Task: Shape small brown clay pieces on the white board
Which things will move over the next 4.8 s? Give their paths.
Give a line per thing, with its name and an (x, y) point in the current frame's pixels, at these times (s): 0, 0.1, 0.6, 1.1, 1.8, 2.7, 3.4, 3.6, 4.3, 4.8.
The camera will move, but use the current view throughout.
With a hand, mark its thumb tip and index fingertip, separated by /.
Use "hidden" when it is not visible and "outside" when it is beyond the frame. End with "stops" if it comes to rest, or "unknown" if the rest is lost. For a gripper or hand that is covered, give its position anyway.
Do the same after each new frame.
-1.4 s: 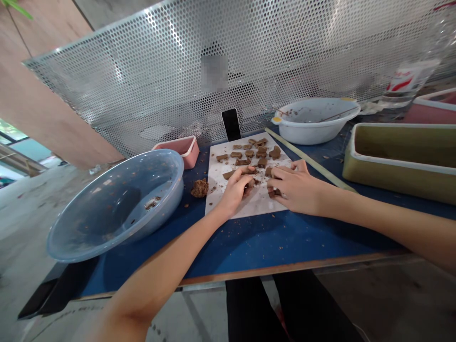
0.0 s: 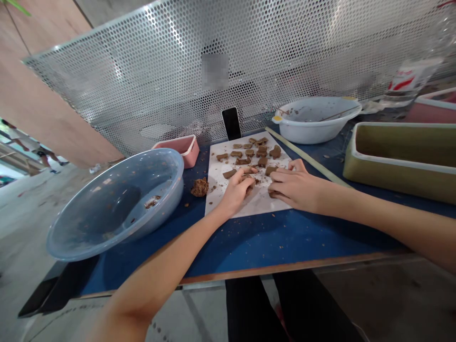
left hand: (255, 180)/(256, 174) (256, 181)/(257, 174) (253, 181)/(258, 179) (267, 209)/(269, 207) (271, 211)/(272, 209) (272, 212)/(271, 207) (272, 210)/(269, 207) (272, 211)/(270, 207) (270, 195)/(269, 193) (268, 192)/(272, 193)
right hand: (272, 189)/(278, 194) (272, 189)/(279, 195) (274, 187)/(276, 190) (290, 192)/(275, 187) (287, 196)/(271, 194) (286, 200)/(275, 198) (286, 196)/(274, 194) (286, 195)/(274, 195) (284, 190)/(282, 189) (281, 191)/(281, 193)

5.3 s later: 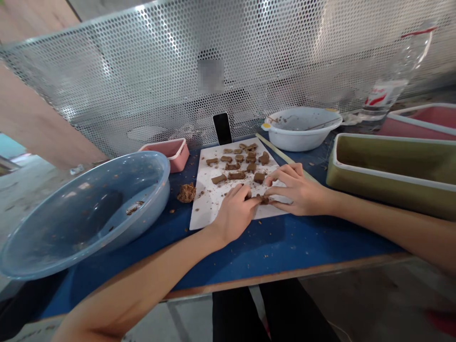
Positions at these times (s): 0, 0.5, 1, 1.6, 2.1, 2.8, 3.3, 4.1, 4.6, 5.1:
left hand: (256, 200)/(260, 202) (247, 202)/(256, 199) (244, 202)/(254, 197) (244, 201)/(254, 193) (262, 195)/(264, 197) (270, 195)/(266, 203) (248, 190)/(255, 191) (245, 191)/(253, 192) (245, 191)/(254, 193) (271, 199)/(268, 209)

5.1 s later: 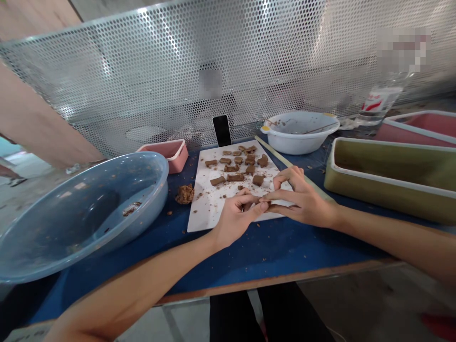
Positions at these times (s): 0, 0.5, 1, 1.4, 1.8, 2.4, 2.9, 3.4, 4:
left hand: (270, 202)/(266, 212) (268, 198)/(266, 205) (267, 196)/(267, 205) (268, 196)/(266, 206) (255, 187)/(257, 205) (249, 184)/(255, 202) (246, 182)/(251, 202) (269, 199)/(263, 206) (257, 190)/(258, 198)
right hand: (266, 205)/(261, 201) (268, 198)/(265, 197) (268, 199)/(265, 196) (268, 198)/(267, 196) (274, 186)/(273, 184) (272, 183)/(272, 181) (278, 180)/(275, 180) (266, 200)/(258, 197) (268, 196)/(255, 190)

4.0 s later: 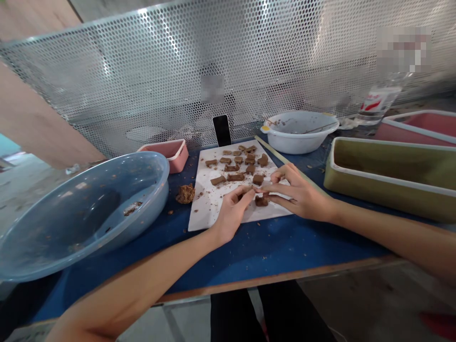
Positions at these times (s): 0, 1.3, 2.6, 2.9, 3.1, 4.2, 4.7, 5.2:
left hand: (257, 189)/(258, 197) (270, 200)/(268, 203) (250, 194)/(255, 194) (250, 194)/(254, 196) (253, 193)/(253, 192) (245, 185)/(249, 185) (242, 189)/(248, 191) (242, 191)/(248, 191)
right hand: (268, 195)/(255, 189) (264, 199)/(270, 196) (265, 195)/(265, 194) (266, 192)/(264, 191) (266, 195)/(259, 191) (264, 195)/(259, 194) (263, 203)/(259, 202) (261, 200)/(270, 202)

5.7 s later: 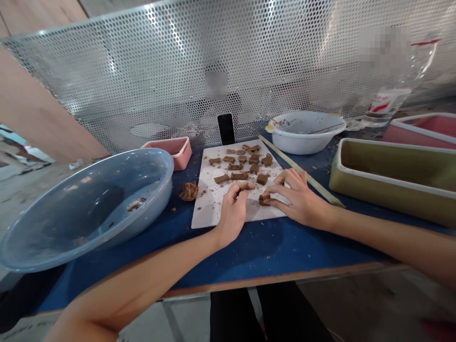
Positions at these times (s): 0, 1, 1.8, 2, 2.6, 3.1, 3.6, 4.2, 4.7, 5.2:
left hand: (247, 189)/(253, 191) (249, 188)/(255, 192) (270, 192)/(272, 199) (269, 191)/(271, 204) (270, 192)/(272, 202) (268, 191)/(270, 204) (250, 188)/(250, 181) (251, 193)/(253, 185) (249, 192)/(253, 187) (257, 221)/(259, 212)
right hand: (266, 198)/(266, 196) (268, 199)/(266, 197) (269, 196)/(269, 190) (270, 194)/(270, 190) (269, 196)/(268, 189) (271, 195)/(263, 187) (265, 201)/(262, 200) (265, 201)/(262, 202) (266, 202)/(261, 199) (280, 203)/(262, 202)

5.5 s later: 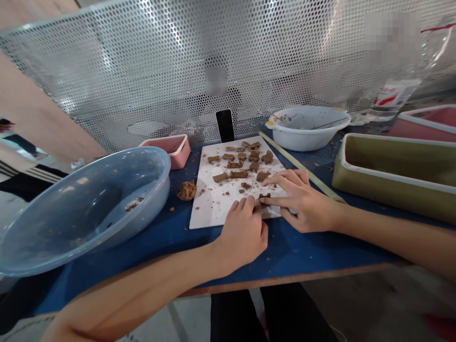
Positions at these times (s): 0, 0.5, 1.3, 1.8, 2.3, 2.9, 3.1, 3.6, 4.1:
left hand: (258, 220)/(260, 216) (259, 220)/(259, 219) (259, 220)/(259, 217) (260, 220)/(259, 218) (260, 220)/(259, 218) (259, 220)/(258, 220) (260, 220)/(260, 218) (260, 220)/(258, 221) (255, 208)/(255, 213)
right hand: (280, 202)/(262, 203) (282, 203)/(269, 208) (280, 204)/(270, 208) (278, 206)/(268, 205) (278, 201)/(268, 199) (279, 201)/(266, 199) (279, 202)/(265, 201) (278, 201)/(265, 200) (279, 199)/(267, 195)

